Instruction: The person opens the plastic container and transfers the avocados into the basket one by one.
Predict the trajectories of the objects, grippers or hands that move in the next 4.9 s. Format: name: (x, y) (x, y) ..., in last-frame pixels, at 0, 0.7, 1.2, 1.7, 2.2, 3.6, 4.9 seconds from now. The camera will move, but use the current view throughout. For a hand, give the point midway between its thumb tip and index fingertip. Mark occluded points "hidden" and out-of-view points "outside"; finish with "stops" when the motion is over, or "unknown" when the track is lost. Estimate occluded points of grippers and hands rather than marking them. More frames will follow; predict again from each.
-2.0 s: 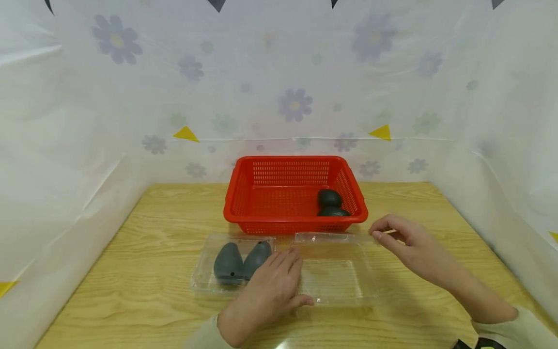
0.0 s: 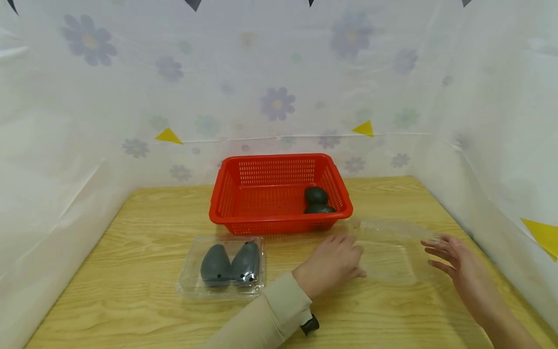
clear plastic clamshell container: (388, 255) (391, 241) stops
clear plastic clamshell container: (224, 268) (224, 268) (224, 268) (224, 268) (224, 268) (229, 267) (243, 267)
dark green avocado: (246, 264) (246, 264) (246, 264) (246, 264) (246, 264) (246, 263) (259, 263)
dark green avocado: (215, 266) (215, 266) (215, 266) (215, 266) (215, 266) (222, 269) (231, 264)
left hand: (362, 267) (372, 260) (366, 263) (353, 260) (323, 253) (244, 256) (238, 264)
right hand: (443, 240) (435, 235) (427, 234) (411, 230) (368, 234) (277, 270) (268, 273)

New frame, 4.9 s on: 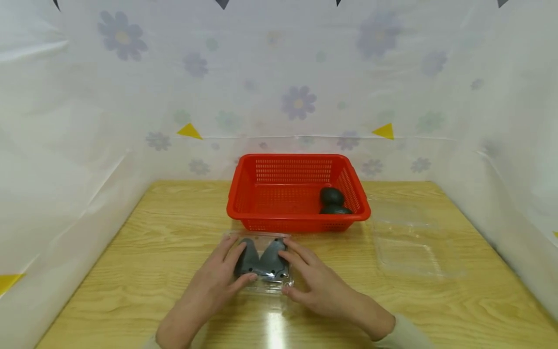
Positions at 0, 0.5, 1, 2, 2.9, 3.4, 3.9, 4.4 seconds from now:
clear plastic clamshell container: (257, 263) (271, 261) (282, 260) (297, 259) stops
dark green avocado: (274, 260) (286, 259) (297, 258) (317, 255) (331, 253) stops
dark green avocado: (247, 259) (259, 258) (271, 257) (289, 254) stops
left hand: (253, 259) (265, 258) (275, 257) unknown
right hand: (283, 271) (294, 271) (305, 271) (324, 268) (334, 272) (335, 272) (335, 269) (335, 277)

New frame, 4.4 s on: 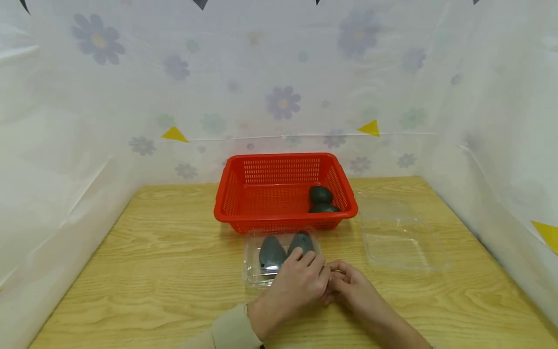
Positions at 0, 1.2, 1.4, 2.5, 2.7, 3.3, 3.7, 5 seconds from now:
dark green avocado: (301, 245) (301, 245) (301, 245) (301, 245) (301, 245) (308, 254) (308, 253) (294, 267)
dark green avocado: (272, 254) (272, 254) (272, 254) (272, 254) (272, 254) (279, 256) (278, 260) (270, 271)
left hand: (327, 272) (328, 253) (323, 254) (269, 256) (266, 255) (265, 255) (265, 257) (273, 270)
right hand: (324, 275) (332, 283) (331, 283) (330, 264) (327, 263) (321, 253) (319, 254) (300, 269)

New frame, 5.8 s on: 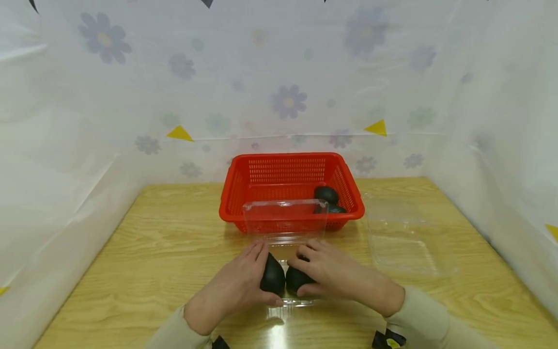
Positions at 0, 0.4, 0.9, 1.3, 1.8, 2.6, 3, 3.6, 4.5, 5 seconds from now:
dark green avocado: (300, 277) (301, 278) (303, 274) (306, 270) (310, 263) (315, 248) (318, 240) (322, 229) (328, 213) (331, 203)
right hand: (296, 280) (299, 282) (299, 278) (302, 272) (306, 266) (309, 250) (314, 242) (317, 231) (323, 213) (327, 204)

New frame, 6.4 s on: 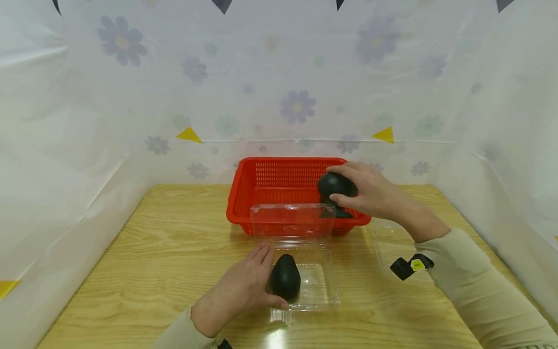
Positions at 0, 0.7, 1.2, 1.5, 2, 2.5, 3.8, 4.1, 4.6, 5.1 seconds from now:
dark green avocado: (337, 187) (330, 193) (325, 201) (321, 204) (317, 206) (313, 209) (306, 215) stops
right hand: (332, 185) (326, 193) (320, 202) (316, 206) (312, 207) (308, 210) (325, 207) (338, 203) (344, 211) (339, 217)

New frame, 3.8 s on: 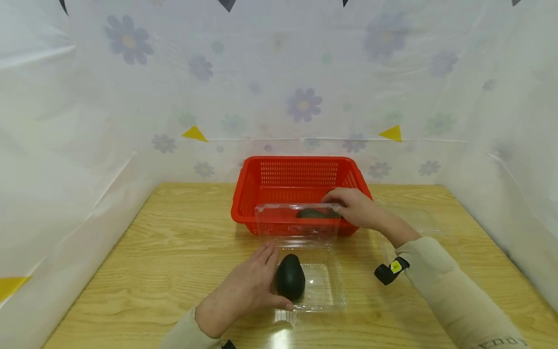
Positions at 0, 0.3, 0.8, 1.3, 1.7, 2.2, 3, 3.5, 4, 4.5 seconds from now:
dark green avocado: (290, 277) (290, 277) (290, 277) (290, 277) (290, 277) (290, 277) (290, 277) (288, 278) (293, 281) (301, 286)
right hand: (330, 207) (343, 203) (349, 211) (345, 218) (340, 225) (322, 259) (308, 284) (302, 283) (301, 280) (302, 285)

